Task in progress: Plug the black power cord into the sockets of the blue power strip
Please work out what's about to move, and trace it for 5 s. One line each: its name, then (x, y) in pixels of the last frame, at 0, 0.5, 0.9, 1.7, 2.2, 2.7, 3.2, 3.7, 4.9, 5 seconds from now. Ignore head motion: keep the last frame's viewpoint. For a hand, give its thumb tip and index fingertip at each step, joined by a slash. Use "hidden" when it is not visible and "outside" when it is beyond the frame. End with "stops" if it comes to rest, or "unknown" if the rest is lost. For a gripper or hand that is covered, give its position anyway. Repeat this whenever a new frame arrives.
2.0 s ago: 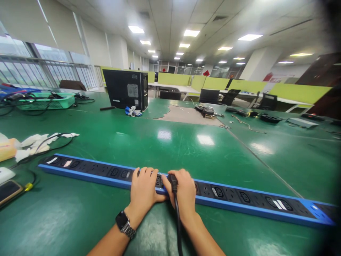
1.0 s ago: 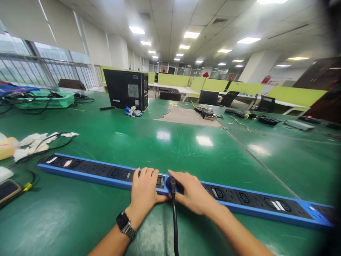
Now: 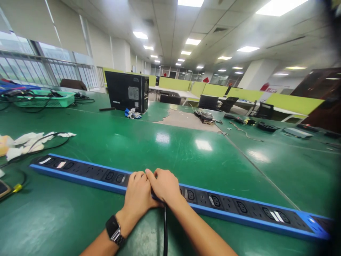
black power cord with plug: (165, 207) (165, 205) (165, 207) (166, 198) stops
right hand: (148, 169)/(153, 180) (146, 172)/(153, 180) (148, 172)/(153, 182) (169, 178)/(162, 179) (161, 189)/(165, 185) (160, 190)/(165, 186) (160, 188)/(165, 185) (162, 185)/(166, 186) stops

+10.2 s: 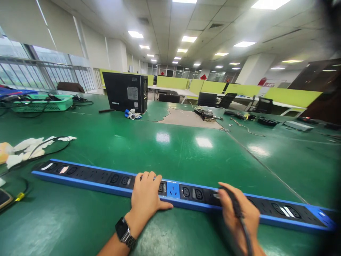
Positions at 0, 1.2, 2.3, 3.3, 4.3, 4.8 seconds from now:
black power cord with plug: (238, 210) (220, 205) (222, 213) (219, 205) (223, 206) (228, 206)
right hand: (218, 191)/(218, 186) (219, 204)/(207, 185) (198, 172)/(197, 181) (203, 192)/(209, 191) (207, 191)/(211, 193) (209, 190)/(212, 191)

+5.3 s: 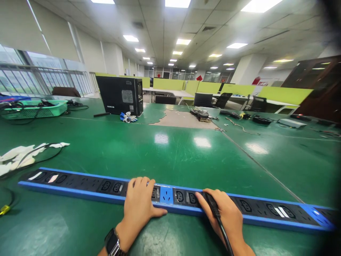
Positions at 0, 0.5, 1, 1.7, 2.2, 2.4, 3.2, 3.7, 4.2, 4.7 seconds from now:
black power cord with plug: (215, 210) (212, 208) (221, 223) (215, 218) (214, 210) stops
right hand: (198, 197)/(202, 193) (202, 184)/(197, 187) (180, 185)/(190, 195) (189, 178)/(189, 187) (197, 201)/(202, 194) (196, 197)/(203, 195) (197, 198)/(202, 196) (199, 201)/(203, 192) (203, 204)/(204, 193) (224, 203)/(212, 198)

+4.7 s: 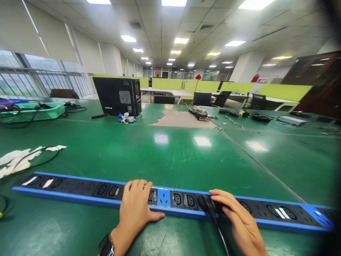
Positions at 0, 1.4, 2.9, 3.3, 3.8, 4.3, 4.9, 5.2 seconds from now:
black power cord with plug: (212, 210) hidden (211, 212) (221, 241) (220, 240) (218, 224) (210, 235) (220, 222)
left hand: (162, 213)/(152, 186) (201, 247)/(217, 248) (186, 229)/(185, 200) stops
right hand: (223, 205)/(210, 200) (195, 218)/(186, 191) (215, 209)/(212, 197) (210, 217)/(205, 224) (206, 210)/(215, 223) (209, 198)/(214, 223) (207, 208)/(209, 225) (214, 197)/(215, 219)

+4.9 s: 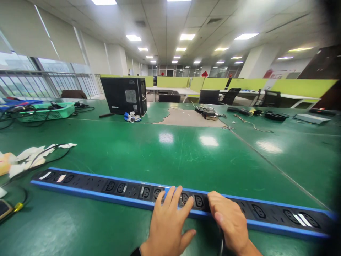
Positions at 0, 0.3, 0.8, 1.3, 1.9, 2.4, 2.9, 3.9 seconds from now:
black power cord with plug: (222, 238) (233, 226) (217, 247) (202, 219) (141, 194) (117, 192) (125, 204) (122, 216)
left hand: (193, 230)/(194, 199) (192, 230)/(193, 199) (193, 226)/(191, 197) (197, 228)/(201, 205) (145, 189)/(144, 177) (126, 186)/(124, 175) (133, 196)/(138, 185) (143, 179)/(141, 190)
right hand: (218, 210)/(221, 228) (226, 199)/(227, 222) (211, 214)/(213, 234) (231, 229)/(207, 198) (228, 195)/(216, 191) (219, 192)/(211, 195) (213, 193)/(209, 200) (203, 190)/(203, 201)

